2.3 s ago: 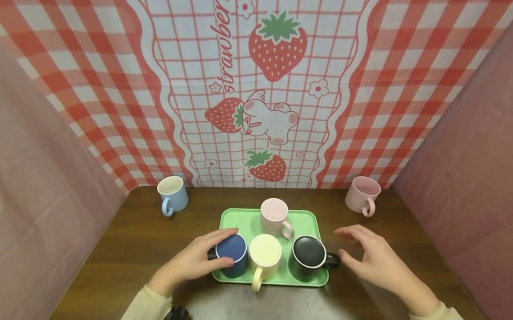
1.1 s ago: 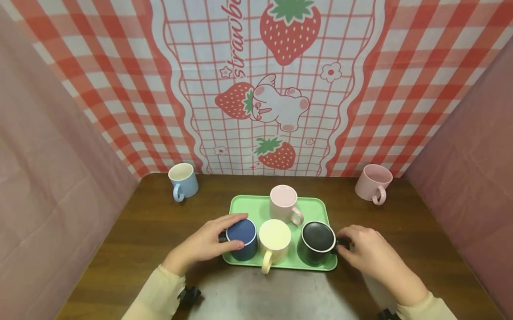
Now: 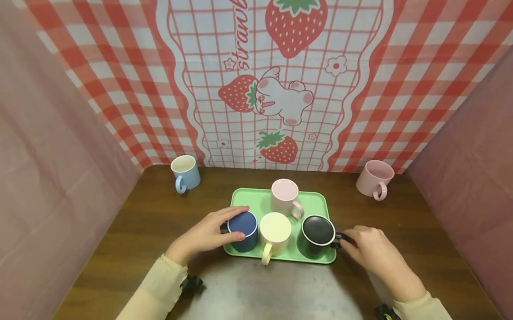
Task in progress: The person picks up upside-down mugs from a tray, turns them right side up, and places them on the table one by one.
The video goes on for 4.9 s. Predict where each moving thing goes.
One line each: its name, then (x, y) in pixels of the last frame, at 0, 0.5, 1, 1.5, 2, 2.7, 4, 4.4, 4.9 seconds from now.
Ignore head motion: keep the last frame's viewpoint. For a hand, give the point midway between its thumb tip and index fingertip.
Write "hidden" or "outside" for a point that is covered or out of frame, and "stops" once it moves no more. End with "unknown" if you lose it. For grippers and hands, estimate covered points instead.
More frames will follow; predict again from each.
black mug: (317, 236) (316, 236) (319, 236) (315, 217) (312, 204) (310, 187) (318, 178) (314, 178) (308, 178)
left hand: (252, 222) (252, 222) (252, 223) (252, 223) (252, 223) (252, 222) (254, 222) (270, 203) (302, 200)
right hand: (346, 240) (347, 238) (344, 222) (341, 201) (335, 201) (314, 202) (307, 203) (303, 205) (302, 208)

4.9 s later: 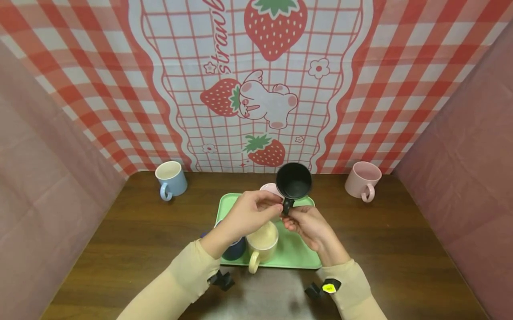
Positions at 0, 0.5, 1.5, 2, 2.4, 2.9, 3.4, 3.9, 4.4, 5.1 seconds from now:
black mug: (294, 182) (291, 182) (293, 181) (291, 178) (278, 168) (239, 158) (212, 162) (207, 169) (206, 174) (206, 177)
left hand: (287, 205) (293, 205) (293, 206) (289, 203) (276, 192) (237, 179) (214, 177) (210, 181) (209, 184) (209, 186)
right hand: (288, 212) (286, 211) (289, 211) (283, 209) (281, 210) (267, 226) (265, 233) stops

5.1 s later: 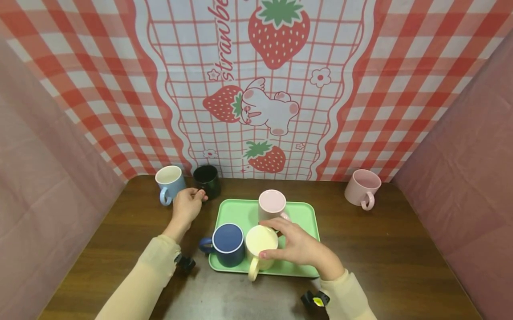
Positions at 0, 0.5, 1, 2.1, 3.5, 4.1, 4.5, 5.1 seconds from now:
left hand: (209, 191) (209, 192) (209, 193) (207, 222) (217, 241) stops

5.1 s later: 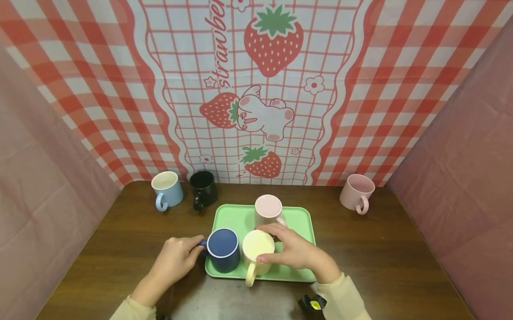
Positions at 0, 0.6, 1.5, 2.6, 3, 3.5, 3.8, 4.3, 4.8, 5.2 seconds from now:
navy blue mug: (224, 250) (223, 239) (238, 211) (258, 179) (254, 179) (268, 185) (276, 189) (277, 189) (277, 194) (279, 193)
left hand: (210, 243) (208, 229) (222, 195) (266, 201) (270, 204) (277, 209) (281, 213) (282, 214) (281, 220) (282, 221)
right hand: (263, 243) (263, 243) (262, 243) (261, 242) (269, 234) (281, 212) (280, 214) (280, 215) (276, 220) (278, 221)

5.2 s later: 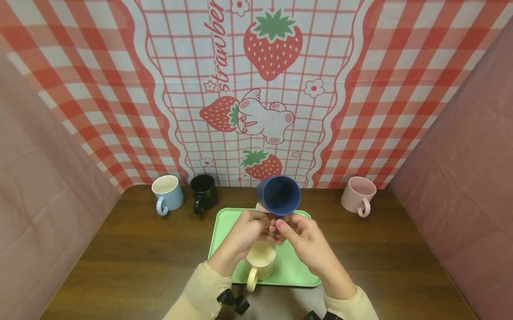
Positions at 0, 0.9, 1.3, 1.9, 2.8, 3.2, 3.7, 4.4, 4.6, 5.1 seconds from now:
navy blue mug: (280, 196) (277, 195) (280, 193) (286, 191) (310, 187) (320, 187) (325, 187) (325, 190) stops
left hand: (283, 224) (280, 220) (279, 218) (276, 216) (267, 245) stops
right hand: (278, 224) (278, 223) (281, 221) (288, 218) (317, 205) (326, 204) (332, 201) stops

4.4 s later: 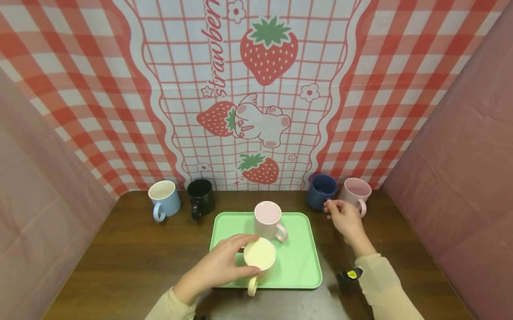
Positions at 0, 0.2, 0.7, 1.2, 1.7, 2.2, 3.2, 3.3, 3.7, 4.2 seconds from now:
right hand: (330, 202) (332, 203) (332, 204) (333, 204) (333, 204) (335, 204) (287, 221) (286, 224) (283, 230) (286, 234)

